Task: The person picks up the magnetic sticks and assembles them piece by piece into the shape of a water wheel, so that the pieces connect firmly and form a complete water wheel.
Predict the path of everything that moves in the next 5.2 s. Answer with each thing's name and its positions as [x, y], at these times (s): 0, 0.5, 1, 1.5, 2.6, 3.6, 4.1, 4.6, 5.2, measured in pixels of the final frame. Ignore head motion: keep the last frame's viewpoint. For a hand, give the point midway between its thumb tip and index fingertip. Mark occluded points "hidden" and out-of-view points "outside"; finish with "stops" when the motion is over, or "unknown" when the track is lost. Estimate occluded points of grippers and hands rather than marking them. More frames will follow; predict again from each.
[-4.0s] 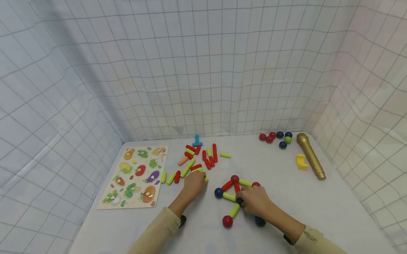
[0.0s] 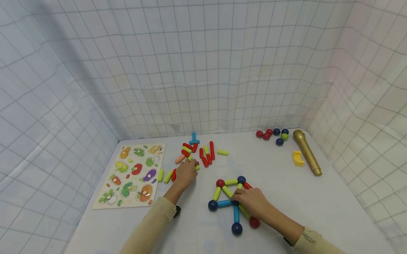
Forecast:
magnetic stick-and-ball wheel assembly: [235, 202] [236, 199] [236, 199] [236, 202] [235, 202] [235, 202] [235, 202] [228, 200] [227, 200]
lime green magnetic stick: [231, 182] [249, 184] [249, 184] [250, 188] hidden hidden hidden hidden [248, 206]
lime green magnetic stick: [217, 193] [231, 180] [231, 180] [235, 183] [246, 185] [248, 187] [248, 187] [240, 185] [240, 186]
lime green magnetic stick: [196, 169] [205, 184] [215, 198] [219, 193] [227, 183] [231, 183] [231, 183] [221, 181] [221, 181]
lime green magnetic stick: [182, 170] [182, 170] [182, 170] [182, 170] [179, 170] [216, 196] [216, 196] [208, 194] [208, 195]
left hand: [191, 170] [200, 180] [209, 193] [212, 185] [176, 167] [213, 185] [213, 187] [191, 173] [172, 158]
right hand: [228, 202] [230, 199] [230, 200] [228, 203] [228, 202] [228, 202] [227, 202] [236, 201] [239, 208]

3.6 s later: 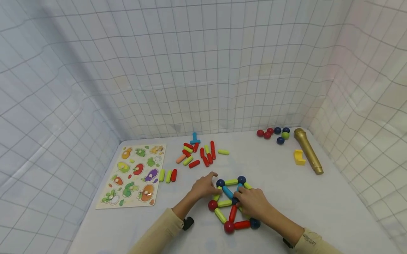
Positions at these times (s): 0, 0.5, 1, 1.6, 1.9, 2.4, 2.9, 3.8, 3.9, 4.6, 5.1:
magnetic stick-and-ball wheel assembly: [235, 201] [235, 201] [228, 199] [228, 199] [225, 198] [224, 198] [224, 204] stops
lime green magnetic stick: [248, 186] [249, 186] [240, 185] [240, 185] [237, 183] [234, 183] [233, 186] [233, 186] [233, 186] hidden hidden
lime green magnetic stick: [231, 182] [232, 182] [222, 180] [221, 180] [218, 179] [214, 179] [213, 184] stops
lime green magnetic stick: [217, 195] [217, 195] [209, 193] [208, 195] [206, 194] hidden hidden hidden hidden hidden hidden
peach magnetic stick: [181, 158] [181, 158] [181, 158] [180, 157] [197, 170] [224, 192] [224, 195] [224, 199] stops
lime green ball: [286, 135] [286, 135] [286, 135] [286, 135] [286, 135] [286, 135] [286, 135] [286, 137] [286, 137] [223, 185] [221, 190]
left hand: [213, 184] [214, 187] [192, 173] [173, 158] [194, 172] [220, 194] [219, 200] [221, 207] [221, 206] [219, 204] [219, 203]
right hand: [229, 201] [228, 201] [236, 201] [239, 207] [238, 206] [236, 206] [247, 165] unknown

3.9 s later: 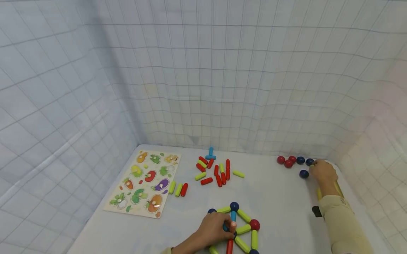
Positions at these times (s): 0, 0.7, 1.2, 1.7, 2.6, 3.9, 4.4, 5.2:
lime green ball: [312, 167] [235, 215] [232, 220] [234, 221] stops
red magnetic stick: [184, 189] [184, 189] [184, 189] [184, 189] [197, 193] [228, 208] stops
lime green magnetic stick: [179, 189] [179, 189] [179, 189] [179, 189] hidden hidden [191, 195] [213, 205]
right hand: [305, 164] [227, 210] [225, 217] [226, 220] [227, 222] [227, 222] [228, 222] [230, 218]

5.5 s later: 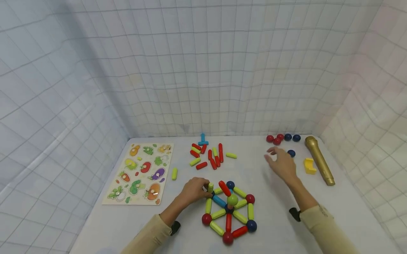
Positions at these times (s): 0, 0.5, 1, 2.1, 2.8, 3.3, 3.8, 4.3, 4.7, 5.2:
lime green magnetic stick: [209, 205] [209, 205] [209, 205] [208, 206] [215, 189] stops
red magnetic stick: [225, 188] [225, 188] [225, 188] [221, 191] [229, 180] stops
lime green magnetic stick: [211, 188] [211, 188] [210, 188] [210, 190] [224, 177] stops
dark blue ball: [291, 153] [286, 155] [220, 174] [211, 182] [225, 170] stops
lime green magnetic stick: [174, 174] [174, 174] [174, 174] [174, 174] [174, 174] [184, 174] [224, 189] stops
red magnetic stick: [202, 166] [202, 166] [202, 166] [202, 166] [202, 166] [202, 166] [202, 166] [202, 166] [203, 165] [198, 181]
left hand: [205, 194] [206, 194] [205, 194] [204, 193] [199, 172] [181, 173] [215, 186] [200, 173] [198, 167] [197, 183]
right hand: [260, 156] [278, 156] [214, 174] [219, 195] [225, 195] stops

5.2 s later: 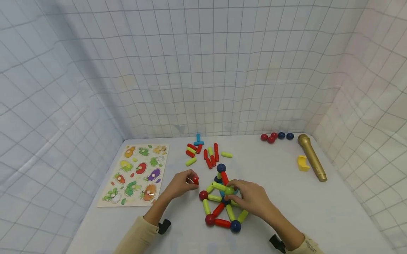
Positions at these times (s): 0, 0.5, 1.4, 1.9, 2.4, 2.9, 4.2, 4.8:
lime green magnetic stick: [243, 215] [243, 215] [243, 215] [243, 215] [243, 215] [243, 215] [233, 217] [227, 218]
lime green magnetic stick: hidden hidden [244, 194] [244, 194] [244, 194] hidden hidden [242, 208]
dark blue ball: [221, 168] [221, 168] [221, 167] [221, 167] [221, 167] [221, 167] [226, 165] [234, 167]
red magnetic stick: [194, 181] [204, 188] [204, 191] [204, 190] [204, 189] [203, 190] [205, 179] [210, 175]
red ball: [271, 140] [271, 140] [269, 142] [268, 144] [245, 146] [209, 182] [207, 172] [212, 168]
left hand: [193, 182] [201, 192] [199, 195] [200, 194] [200, 194] [200, 194] [201, 182] [194, 165]
right hand: [221, 193] [220, 192] [261, 141] [262, 144] [238, 147] [202, 184] [220, 190] [219, 191]

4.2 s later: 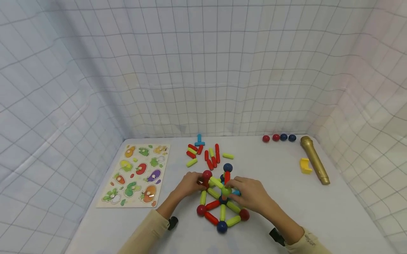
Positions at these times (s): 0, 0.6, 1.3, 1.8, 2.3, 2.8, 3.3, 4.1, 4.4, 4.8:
lime green magnetic stick: hidden hidden [218, 177] hidden hidden hidden hidden hidden hidden [239, 190]
dark blue ball: [228, 167] [236, 170] stops
lime green magnetic stick: hidden hidden [198, 171] [214, 193] stops
red magnetic stick: [210, 164] [210, 164] [210, 164] [210, 164] [210, 164] [207, 165] [194, 172] [201, 197] stops
red magnetic stick: [207, 155] [207, 155] [207, 155] [207, 155] [207, 155] [207, 157] [204, 163] stops
left hand: [201, 184] [195, 167] [195, 171] [211, 194] [202, 164] [200, 169] [190, 175] [198, 198] [197, 203] [198, 203]
right hand: [221, 194] [220, 194] [219, 194] [219, 193] [219, 194] [219, 194] [219, 193] [219, 193] [225, 183] [249, 146]

